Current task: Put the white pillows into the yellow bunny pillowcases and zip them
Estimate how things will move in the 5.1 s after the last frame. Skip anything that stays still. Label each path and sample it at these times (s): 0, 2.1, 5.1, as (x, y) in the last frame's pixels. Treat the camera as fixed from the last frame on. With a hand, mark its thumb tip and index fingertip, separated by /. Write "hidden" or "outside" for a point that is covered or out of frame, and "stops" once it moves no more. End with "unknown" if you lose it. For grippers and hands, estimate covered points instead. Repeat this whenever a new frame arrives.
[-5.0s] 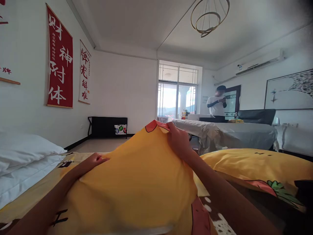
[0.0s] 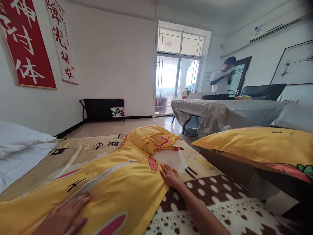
yellow bunny pillowcase: (100, 196) (95, 180) (112, 174)
white pillow: (90, 186) (103, 194) hidden
left hand: (83, 215)/(90, 196) (164, 205)/(167, 188) unknown
right hand: (160, 171)/(160, 165) (156, 190)/(144, 185) (167, 176)/(162, 167)

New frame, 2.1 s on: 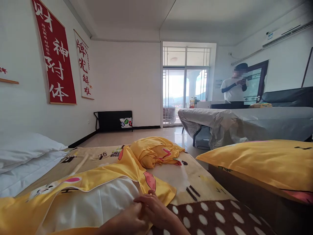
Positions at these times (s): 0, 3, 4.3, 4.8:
yellow bunny pillowcase: (86, 189) (106, 186) stops
white pillow: (90, 206) hidden hidden (91, 213)
right hand: (145, 209)/(133, 202) (163, 194)/(158, 183) (166, 191)/(161, 186) (166, 192)/(165, 191)

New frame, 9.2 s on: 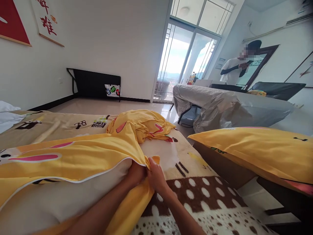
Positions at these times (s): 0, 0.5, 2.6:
right hand: (149, 168)/(144, 163) (150, 166)/(150, 167) (150, 164)/(150, 166)

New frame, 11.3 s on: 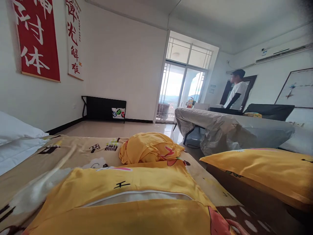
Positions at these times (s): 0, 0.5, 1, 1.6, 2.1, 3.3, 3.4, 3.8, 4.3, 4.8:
yellow bunny pillowcase: hidden (129, 219) outside (145, 233) outside (134, 215) (135, 216) (134, 214) (135, 211) (133, 207)
white pillow: hidden (138, 189) (142, 202) (147, 205) (144, 202) (135, 207) (135, 208) (134, 207) (134, 197) (134, 196)

